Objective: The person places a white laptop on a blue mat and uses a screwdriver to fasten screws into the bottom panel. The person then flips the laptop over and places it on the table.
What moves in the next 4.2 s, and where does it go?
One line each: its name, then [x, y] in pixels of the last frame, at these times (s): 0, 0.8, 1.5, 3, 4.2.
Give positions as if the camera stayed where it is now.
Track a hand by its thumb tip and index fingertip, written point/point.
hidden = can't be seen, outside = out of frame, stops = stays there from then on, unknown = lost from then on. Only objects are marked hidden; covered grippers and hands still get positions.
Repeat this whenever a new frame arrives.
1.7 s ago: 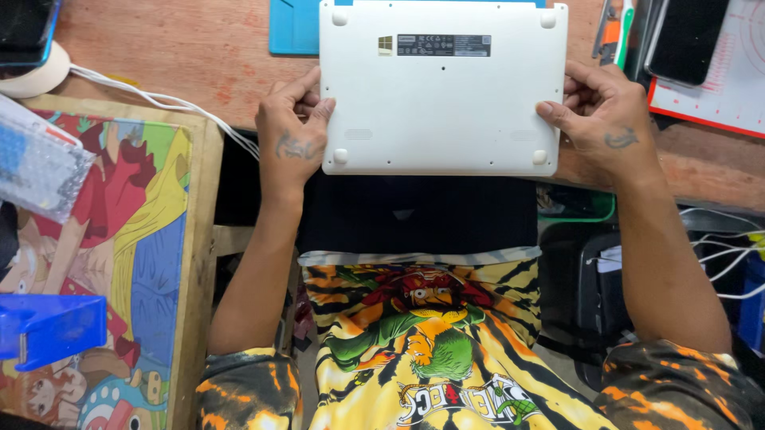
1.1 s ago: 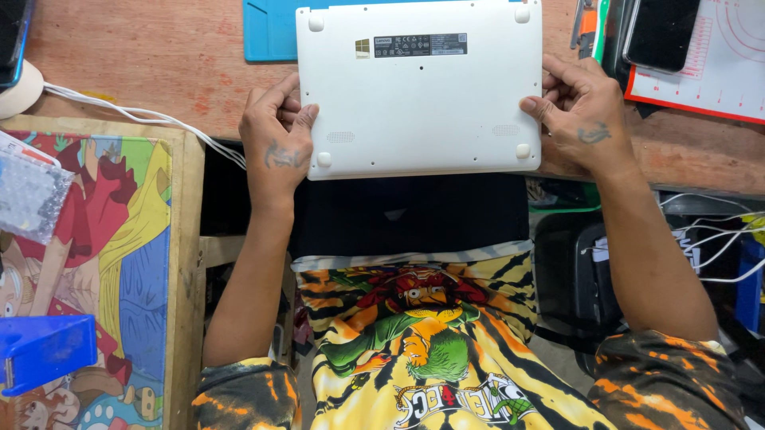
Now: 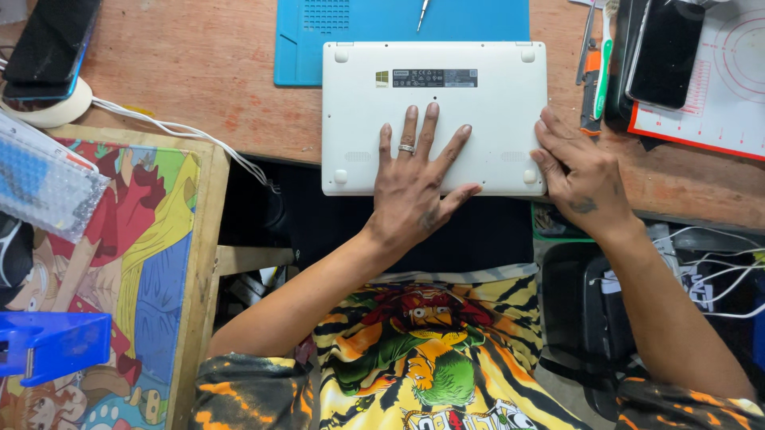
white laptop: [434, 118] [439, 114] [441, 119] [449, 108] [449, 108]
left hand: [478, 191]/[468, 131] [485, 190]/[472, 128] [486, 194]/[471, 132] [485, 187]/[470, 126] [489, 171]/[475, 108]
right hand: [534, 151]/[538, 124] [537, 117]/[546, 82] [518, 90]/[537, 44] [475, 43]/[478, 29] [399, 32]/[397, 24]

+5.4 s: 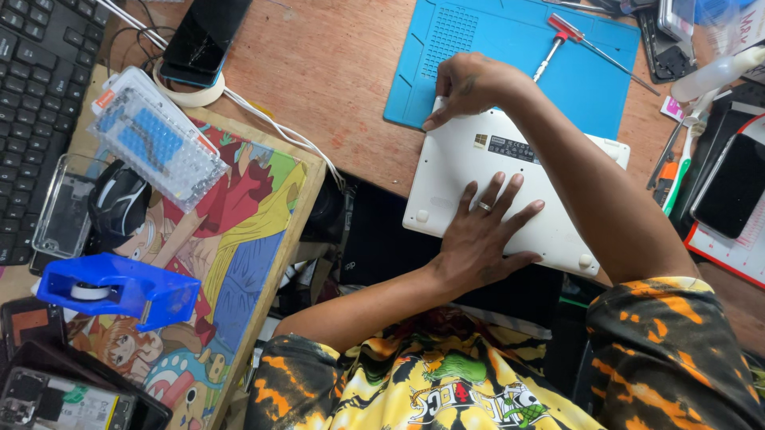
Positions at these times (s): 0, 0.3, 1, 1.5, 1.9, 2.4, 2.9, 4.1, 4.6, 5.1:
left hand: [537, 259]/[538, 203] [539, 259]/[539, 204] [539, 262]/[540, 207] [541, 261]/[541, 206] [538, 264]/[536, 210] [538, 262]/[540, 206] [537, 261]/[537, 203] [501, 246]/[538, 209] [532, 139]/[540, 112] [537, 123]/[529, 123]
right hand: [430, 130]/[449, 96] [426, 131]/[440, 94] [421, 146]/[420, 143] [421, 161]/[419, 159] [418, 161]/[416, 157] [417, 177]/[418, 166] [407, 208]/[408, 195] [550, 257]/[586, 189] [569, 151]/[583, 128] [562, 133]/[567, 126]

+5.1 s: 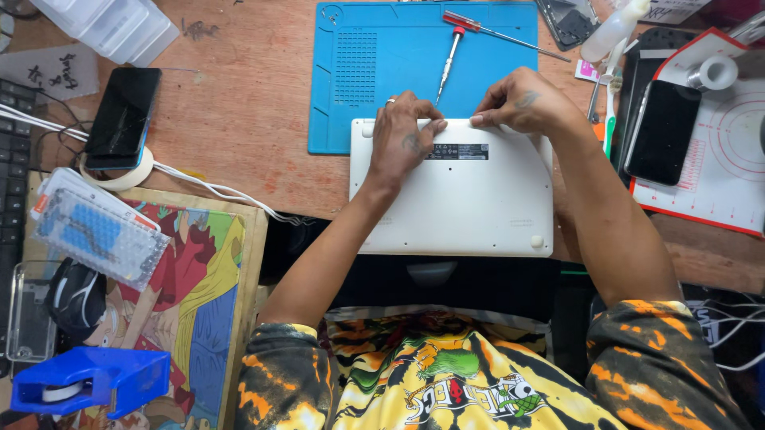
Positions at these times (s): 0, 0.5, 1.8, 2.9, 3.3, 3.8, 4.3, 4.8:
white laptop: [451, 185] [451, 185] [446, 179] [457, 180] [457, 178] stops
left hand: [444, 124]/[438, 125] [451, 115]/[438, 118] [386, 106]/[379, 109] [465, 125]/[453, 115] [459, 168]/[447, 112] [464, 168]/[453, 120] [429, 175]/[412, 131] [384, 163]/[370, 160]
right hand: [475, 125]/[480, 117] [467, 119]/[470, 112] [534, 123]/[533, 113] [482, 131]/[490, 114] [497, 192]/[499, 108] [481, 169]/[509, 111] [531, 185]/[556, 159] [546, 161]/[557, 159]

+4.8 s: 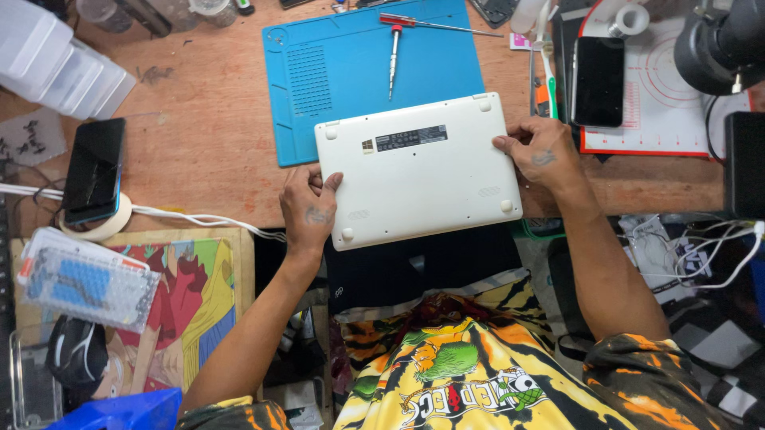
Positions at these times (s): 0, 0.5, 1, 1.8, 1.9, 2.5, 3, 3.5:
left hand: [341, 175]/[328, 175] [337, 172]/[327, 170] [332, 172]/[325, 168] [365, 199]/[327, 169] [366, 199]/[326, 168] [364, 200]/[326, 169] [351, 193]/[327, 168] [332, 191]/[327, 203]
right hand: [495, 141]/[506, 136] [503, 153]/[505, 138] [485, 118]/[496, 106] [514, 180]/[513, 160] [514, 180]/[513, 161] [503, 208]/[503, 170] [482, 213]/[504, 171] [495, 208]/[515, 184]

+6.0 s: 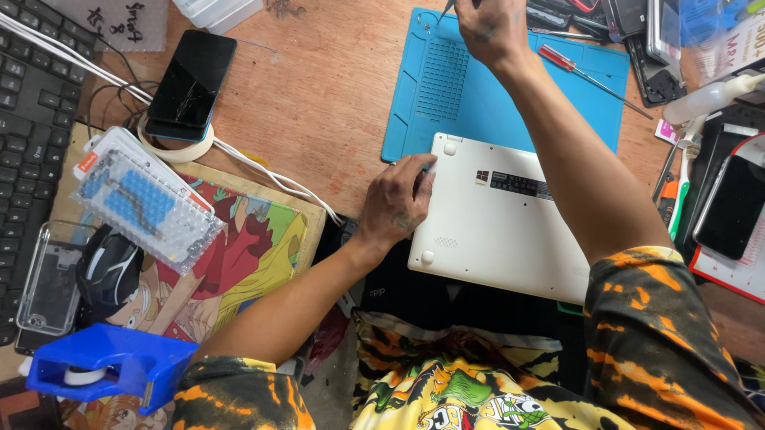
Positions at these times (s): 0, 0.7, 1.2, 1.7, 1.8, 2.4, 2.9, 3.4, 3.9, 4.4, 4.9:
silver precision screwdriver with red cap: hidden [486, 109] [482, 110] [482, 114] [482, 114] [456, 120] [455, 109] [459, 109] [456, 111] [458, 116] [464, 26]

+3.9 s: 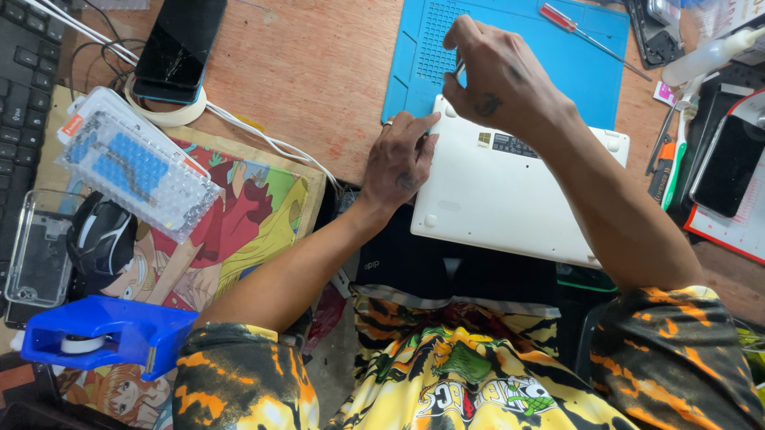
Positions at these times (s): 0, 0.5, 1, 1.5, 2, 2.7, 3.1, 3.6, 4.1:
silver precision screwdriver with red cap: [458, 68] [459, 74] outside outside [504, 67] [499, 114] [500, 122] [504, 128] [510, 132]
left hand: [436, 137]/[437, 115] [437, 138]/[437, 116] [435, 139]/[437, 118] [436, 138]/[436, 118] [438, 119]/[422, 97] [442, 125]/[440, 121] [445, 132]/[445, 127] [450, 137]/[449, 134] [454, 144]/[453, 141]
right hand: [451, 66]/[457, 52] [446, 84]/[462, 68] outside outside [488, 64]/[509, 58] [491, 116]/[510, 107] [492, 124]/[511, 113] [492, 130]/[510, 121] [497, 134]/[513, 124]

